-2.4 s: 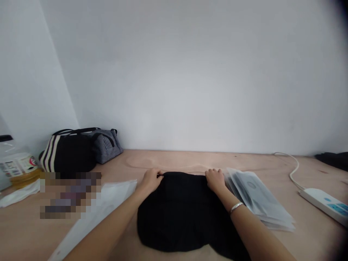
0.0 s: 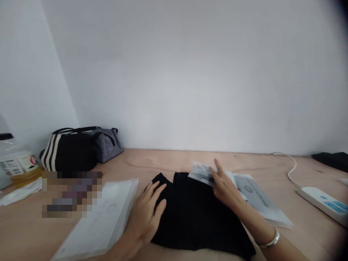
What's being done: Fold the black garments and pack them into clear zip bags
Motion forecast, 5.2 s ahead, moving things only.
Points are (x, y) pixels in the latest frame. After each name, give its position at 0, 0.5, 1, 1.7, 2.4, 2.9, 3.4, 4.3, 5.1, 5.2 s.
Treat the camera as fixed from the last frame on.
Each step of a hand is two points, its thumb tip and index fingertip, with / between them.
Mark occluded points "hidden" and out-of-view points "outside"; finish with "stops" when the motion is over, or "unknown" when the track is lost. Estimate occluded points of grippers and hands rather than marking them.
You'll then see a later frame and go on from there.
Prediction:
frosted zip bag with logo: (215, 178) (167, 221) (169, 222) (168, 221) (167, 221) (167, 221) (168, 222) (168, 222) (108, 214) (103, 217)
left hand: (163, 200)/(166, 186) (167, 205)/(168, 192) (172, 212)/(178, 197) unknown
right hand: (220, 185)/(209, 169) (183, 206)/(175, 198) unknown

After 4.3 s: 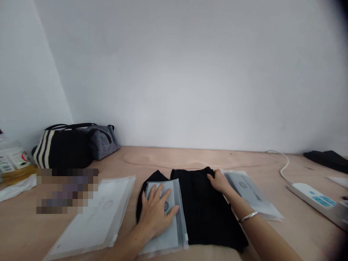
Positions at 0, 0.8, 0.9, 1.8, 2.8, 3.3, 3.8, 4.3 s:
black balaclava garment: (203, 187) (203, 186) (202, 186) (202, 185) (193, 182) (194, 183) (188, 183) (185, 182)
frosted zip bag with logo: (164, 217) (103, 210) (98, 213) stops
left hand: (176, 207)/(171, 191) (106, 188)/(107, 182) (98, 188)/(98, 185) (171, 224)/(170, 201) (171, 223)/(171, 201) (192, 195)/(188, 179) (176, 189)/(172, 173) (169, 174)/(167, 169)

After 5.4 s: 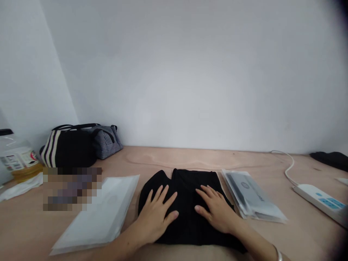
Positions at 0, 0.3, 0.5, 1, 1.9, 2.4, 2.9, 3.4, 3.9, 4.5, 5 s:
black balaclava garment: (186, 207) (195, 213) stops
frosted zip bag with logo: (253, 194) (253, 194) (253, 194) (253, 193) (171, 209) (171, 214) (165, 214) stops
right hand: (198, 205)/(197, 191) (194, 210)/(193, 194) (213, 180)/(219, 174) (236, 179)/(233, 176) (195, 201)/(191, 183) (191, 201)/(193, 186) (193, 190)/(192, 189) (181, 182)/(183, 186) (186, 223)/(188, 226) (188, 212)/(187, 210) (172, 194)/(177, 197)

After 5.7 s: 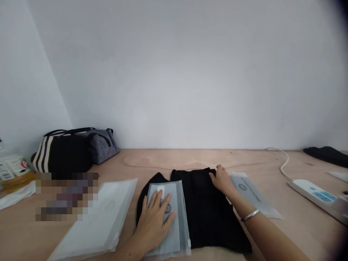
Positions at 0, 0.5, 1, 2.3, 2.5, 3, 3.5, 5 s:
black balaclava garment: (204, 186) (204, 184) (204, 184) (182, 181) (184, 184) (191, 183) (191, 183) (184, 184)
frosted zip bag with logo: (166, 219) (161, 219) (98, 217) stops
left hand: (173, 212)/(170, 195) (150, 198)/(152, 191) (104, 191)/(103, 187) (170, 224)/(170, 202) (169, 223)/(170, 202) (176, 189)/(173, 183) (174, 185)/(176, 179) (162, 172)/(162, 169)
right hand: (211, 172)/(213, 168) (196, 196)/(195, 182) (196, 196)/(195, 182) (182, 181)/(181, 173) (188, 179)/(184, 174) (205, 186)/(201, 179) (206, 185)/(201, 178) (212, 176)/(204, 172)

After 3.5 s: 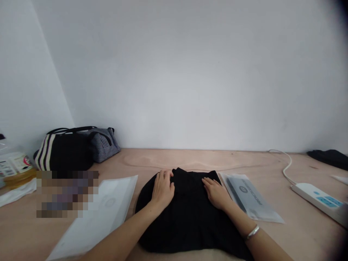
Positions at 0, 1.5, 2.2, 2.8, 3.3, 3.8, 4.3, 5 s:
black balaclava garment: (190, 184) (183, 185) (183, 201) (182, 216) (186, 215) stops
frosted zip bag with logo: (252, 197) (252, 197) (252, 197) (252, 197) (252, 197) (255, 197) (242, 176) (170, 225)
left hand: (173, 186)/(176, 179) (162, 172)/(161, 169) (157, 179)/(159, 179) (167, 211)/(170, 197) unknown
right hand: (206, 186)/(201, 179) (212, 177)/(204, 173) (218, 179)/(213, 180) (202, 209)/(202, 200) (202, 206)/(200, 196) (234, 189)/(232, 182) (243, 177)/(242, 165) (197, 203)/(194, 189)

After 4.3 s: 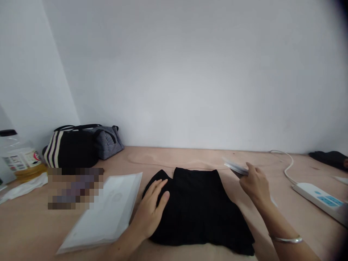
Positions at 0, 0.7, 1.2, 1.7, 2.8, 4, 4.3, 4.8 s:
black balaclava garment: hidden hidden hidden hidden hidden (175, 213) (194, 200) (204, 187)
frosted zip bag with logo: (245, 174) (177, 217) (174, 217) (171, 217) (170, 216) (170, 213) (171, 215) (171, 216)
left hand: (167, 192)/(167, 181) (189, 204)/(187, 191) unknown
right hand: (246, 175)/(244, 164) (201, 200)/(198, 187) (201, 199)/(200, 188) (182, 177)/(184, 183) (184, 196)/(185, 202) (175, 200)/(176, 199) (193, 189)/(194, 184) (206, 177)/(208, 171)

